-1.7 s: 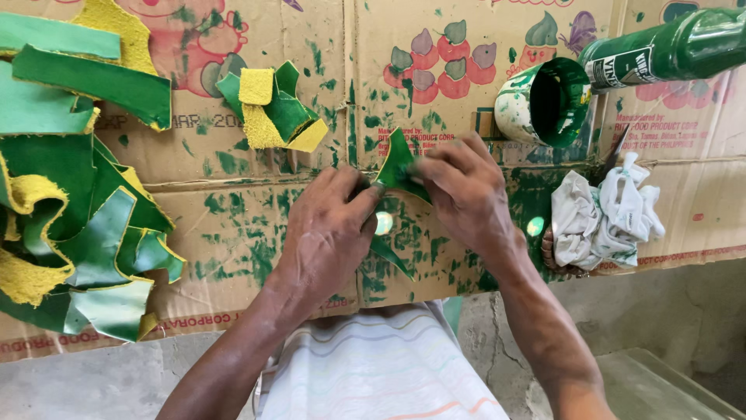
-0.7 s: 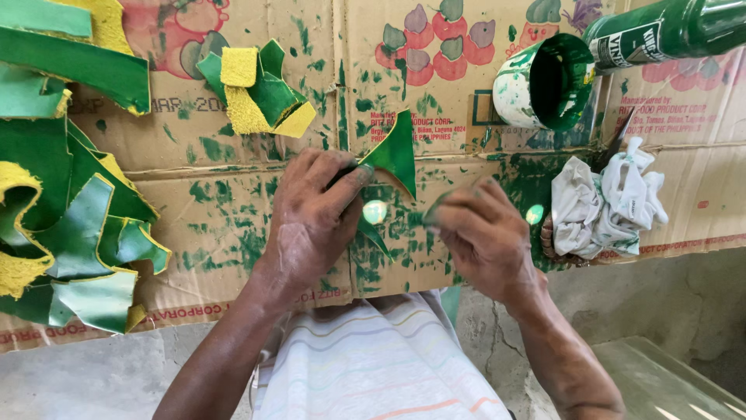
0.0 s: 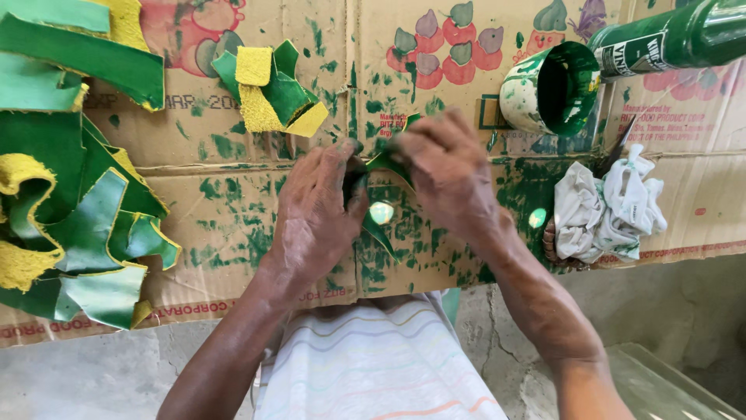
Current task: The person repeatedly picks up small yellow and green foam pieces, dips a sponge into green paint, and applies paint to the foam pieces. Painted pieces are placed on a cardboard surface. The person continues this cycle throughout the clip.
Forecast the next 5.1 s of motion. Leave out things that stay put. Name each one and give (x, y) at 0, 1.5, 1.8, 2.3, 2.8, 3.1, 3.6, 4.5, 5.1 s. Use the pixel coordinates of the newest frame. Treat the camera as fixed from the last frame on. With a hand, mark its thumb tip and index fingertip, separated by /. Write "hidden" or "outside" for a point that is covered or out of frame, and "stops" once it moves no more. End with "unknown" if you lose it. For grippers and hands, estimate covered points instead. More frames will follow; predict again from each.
small paint-soaked sponge: (392, 148) (384, 248) (400, 217) (376, 238) (430, 167) (371, 184) (399, 266) (416, 254) (428, 235)
spiky curved green foam piece: (385, 163) (386, 182) (393, 181) (399, 179) (399, 177) (375, 195) (402, 175) (401, 174) (421, 154)
left hand: (360, 190)/(352, 143) (327, 217)/(308, 159) (332, 212)/(304, 158) (335, 207)/(300, 158) (335, 207)/(305, 162) (335, 206)/(306, 159) (337, 207)/(303, 159) (332, 214)/(315, 164) (379, 183)/(387, 157)
right hand: (404, 156)/(395, 145) (395, 257)/(386, 253) (416, 228)/(417, 223) (386, 239)/(378, 238) (434, 177)/(443, 170) (382, 194)/(381, 185) (410, 261)/(405, 257) (427, 270)/(421, 256) (439, 248)/(443, 233)

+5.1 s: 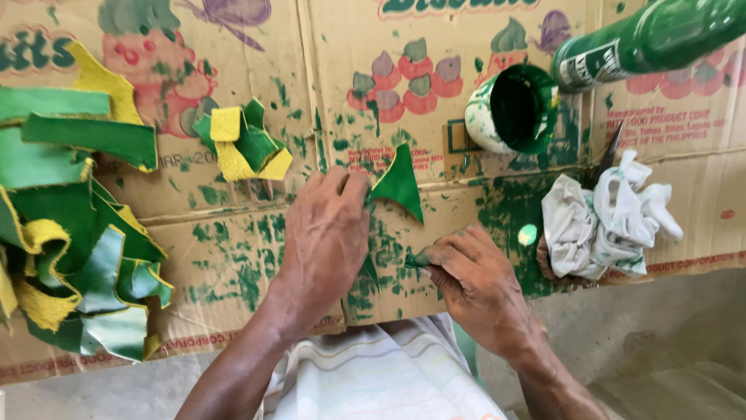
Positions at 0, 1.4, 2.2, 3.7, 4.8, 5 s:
small paint-soaked sponge: (415, 260) (407, 176) (419, 171) (464, 131) (370, 229) (372, 234)
spiky curved green foam piece: (393, 187) outside outside outside stops
left hand: (361, 215)/(364, 192) outside outside unknown
right hand: (428, 272)/(428, 259) (419, 190)/(428, 173) (430, 185)/(439, 166) (473, 142)/(492, 125) (383, 234)/(389, 226) (386, 239)/(391, 233)

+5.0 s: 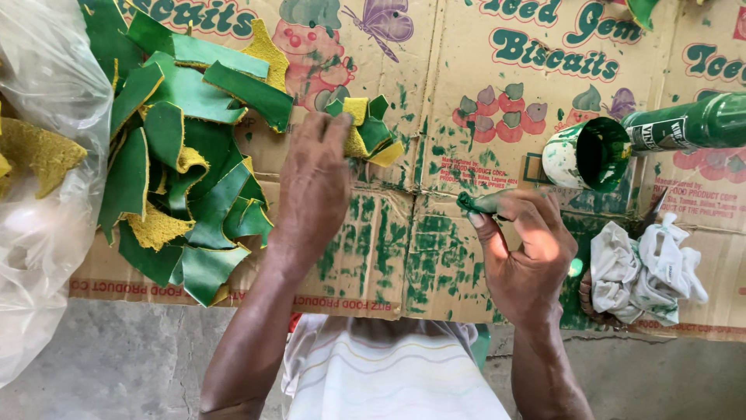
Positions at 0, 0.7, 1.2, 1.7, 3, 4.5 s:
small paint-soaked sponge: (467, 203) (469, 208) (469, 207) (470, 208) (493, 175) (644, 140)
green and yellow foam piece with tab: (357, 124) (357, 124) (390, 91) (397, 86) (480, 186) (487, 179)
left hand: (341, 164)/(343, 111) (374, 138)/(351, 102) (397, 120)/(364, 86) (364, 110)/(386, 89) (452, 217)/(446, 206) (441, 228)/(462, 172)
right hand: (477, 211)/(488, 202) (476, 215)/(488, 210) (476, 216)/(485, 210) (479, 217)/(487, 208) (506, 179)/(504, 170) (646, 159)/(658, 144)

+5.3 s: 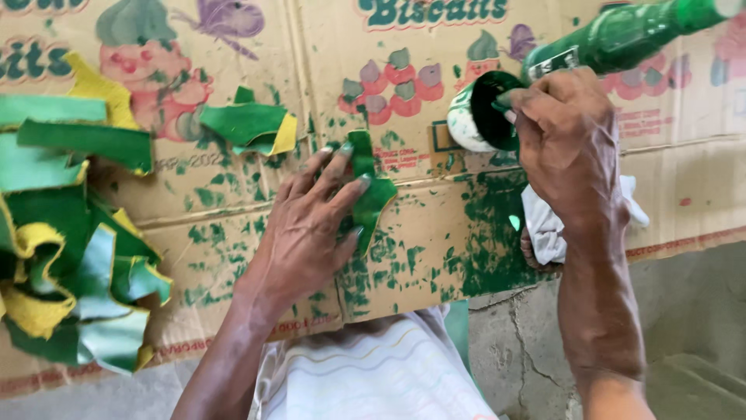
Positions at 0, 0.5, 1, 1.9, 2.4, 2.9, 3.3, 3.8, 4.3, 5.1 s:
small paint-soaked sponge: (504, 103) (504, 102) (504, 102) (410, 181) (359, 166) (351, 128) (360, 160) (351, 132) (356, 175) (359, 245)
left hand: (355, 234)/(361, 182) (355, 237)/(362, 182) (355, 235)/(363, 182) (358, 239)/(355, 183) (353, 240)/(343, 178) (342, 234)/(340, 187) (348, 238)/(329, 173) (349, 240)/(325, 170) (352, 239)/(325, 147) (333, 207)/(349, 147)
right hand: (515, 106)/(514, 100) (512, 106)/(513, 90) (507, 103)/(504, 83) (416, 187)/(415, 174) (368, 168)/(361, 157) (351, 131)/(352, 119) (373, 164)/(358, 153) (357, 135)/(351, 126) (376, 183)/(357, 170) (392, 260)/(363, 242)

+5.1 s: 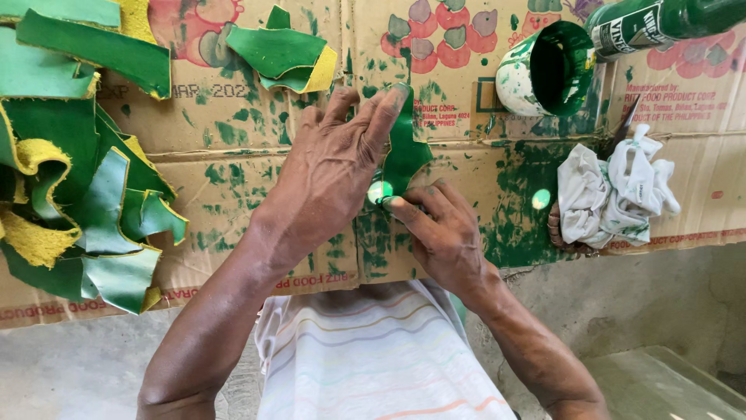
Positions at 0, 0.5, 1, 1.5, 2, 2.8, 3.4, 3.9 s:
small paint-soaked sponge: (385, 203) (410, 210) (424, 160) (424, 151) (415, 155) (443, 156) (390, 214) (431, 252)
green and yellow foam piece with tab: (403, 149) (404, 148) (402, 152) (401, 153) (396, 154) (399, 155) (400, 151) (389, 139)
left hand: (363, 158)/(394, 89) (366, 183)/(392, 84) (366, 190)/(392, 90) (365, 189)/(391, 91) (363, 186)/(388, 86) (361, 182)/(385, 90) (362, 181)/(389, 85) (364, 176)/(331, 86)
right hand: (416, 224)/(391, 199) (416, 218)/(410, 204) (430, 163)/(430, 154) (434, 155)/(438, 141) (416, 164)/(419, 152) (443, 167)/(447, 156) (396, 224)/(398, 210) (440, 265)/(447, 246)

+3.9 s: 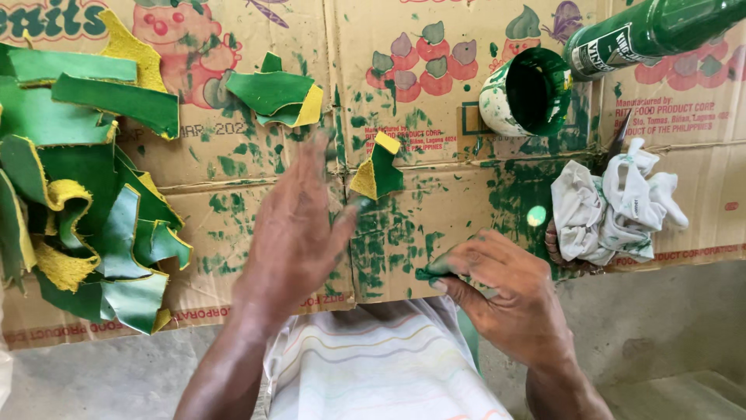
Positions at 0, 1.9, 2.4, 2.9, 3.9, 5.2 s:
small paint-soaked sponge: (427, 274) (409, 182) (408, 207) (414, 216) (420, 155) (398, 218)
small angular green foam piece: (268, 91) (268, 91) (268, 91) (249, 106) (413, 178) (415, 182)
right hand: (436, 286)/(441, 268) (414, 199)/(422, 171) (412, 224)/(422, 198) (418, 229)/(424, 210) (430, 163)/(426, 148) (403, 227)/(401, 220)

